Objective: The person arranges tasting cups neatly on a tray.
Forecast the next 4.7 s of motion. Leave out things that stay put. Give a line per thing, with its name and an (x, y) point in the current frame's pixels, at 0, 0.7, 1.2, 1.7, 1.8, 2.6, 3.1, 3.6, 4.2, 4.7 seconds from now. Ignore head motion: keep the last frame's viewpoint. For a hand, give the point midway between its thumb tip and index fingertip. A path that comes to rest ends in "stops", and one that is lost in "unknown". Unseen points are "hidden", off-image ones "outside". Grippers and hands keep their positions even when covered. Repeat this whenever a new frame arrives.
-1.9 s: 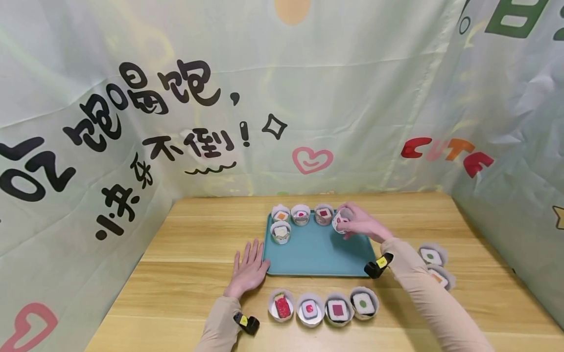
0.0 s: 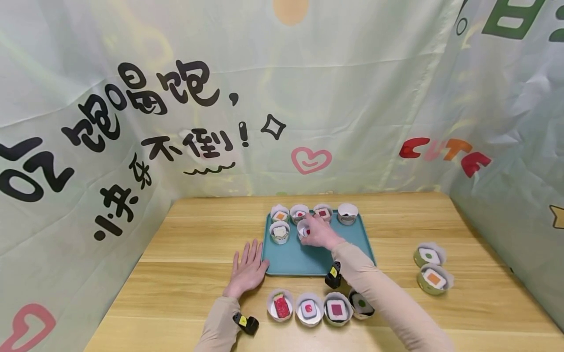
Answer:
right hand: (307, 231) (308, 230) (307, 230) (306, 231) (306, 231) (308, 230) (313, 231) (322, 229) (334, 227) (353, 227)

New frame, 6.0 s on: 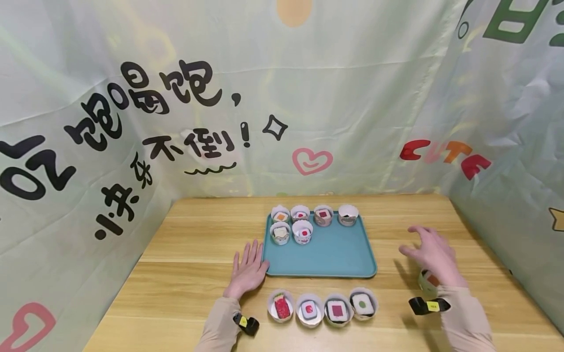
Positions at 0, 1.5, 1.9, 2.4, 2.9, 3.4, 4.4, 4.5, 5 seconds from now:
green paper cup with green-dot sushi piece: hidden (425, 256) (425, 255) (425, 255) (424, 250) (421, 240) (401, 232) (399, 231) (385, 228)
right hand: (410, 240) (426, 257) (425, 259) (424, 258) (423, 251) (419, 238) (401, 229) (398, 229) (384, 228)

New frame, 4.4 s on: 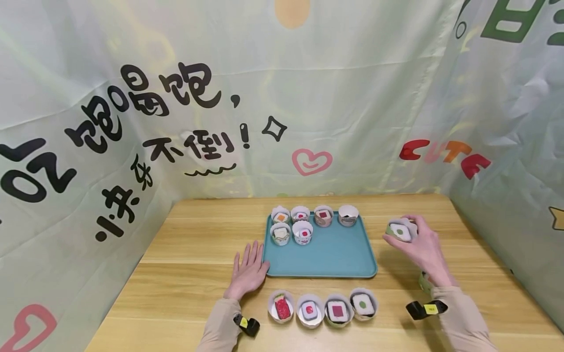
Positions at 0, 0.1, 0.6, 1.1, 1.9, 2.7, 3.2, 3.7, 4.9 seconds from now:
green paper cup with green-dot sushi piece: (401, 232) (398, 231) (384, 228) (366, 228) (347, 228) (335, 231) (335, 233) (332, 233) (329, 235)
right hand: (400, 229) (398, 229) (383, 228) (366, 228) (346, 229) (335, 233) stops

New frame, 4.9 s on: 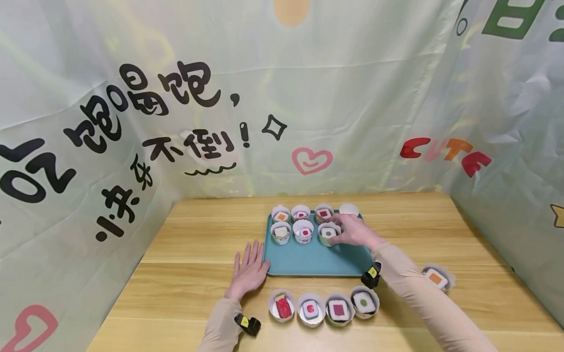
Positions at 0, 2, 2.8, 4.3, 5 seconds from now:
right hand: (334, 232) (334, 231) (344, 229) (399, 237) (429, 256)

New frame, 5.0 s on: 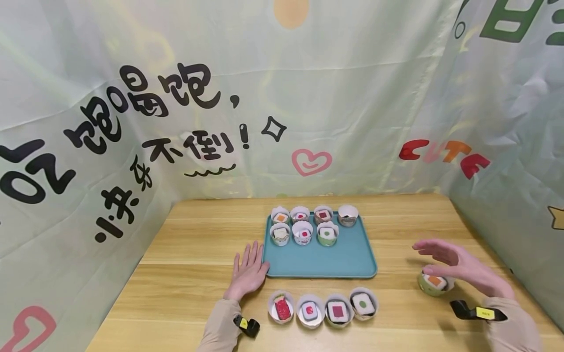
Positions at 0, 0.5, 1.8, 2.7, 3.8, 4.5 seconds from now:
green paper cup with orange-square sushi piece: (435, 281) (435, 280) (431, 278) (427, 274) (424, 265) (404, 252)
right hand: (427, 258) (438, 272) (431, 277) (428, 272) (424, 255) (401, 245)

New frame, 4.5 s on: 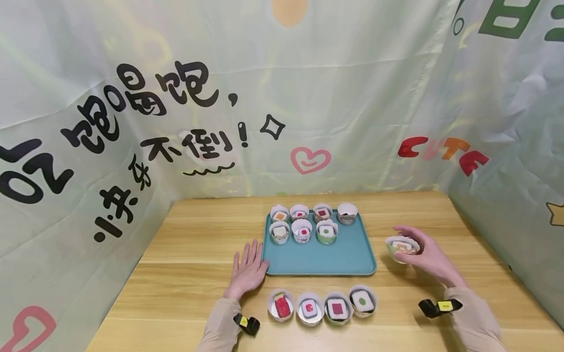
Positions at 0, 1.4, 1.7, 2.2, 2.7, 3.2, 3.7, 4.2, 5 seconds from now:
green paper cup with orange-square sushi piece: (403, 249) (358, 240) (357, 239) (355, 237) (353, 234) stops
right hand: (400, 243) (356, 234) (362, 235) (363, 238) (361, 236) (361, 235) (361, 234) (361, 235) (373, 248)

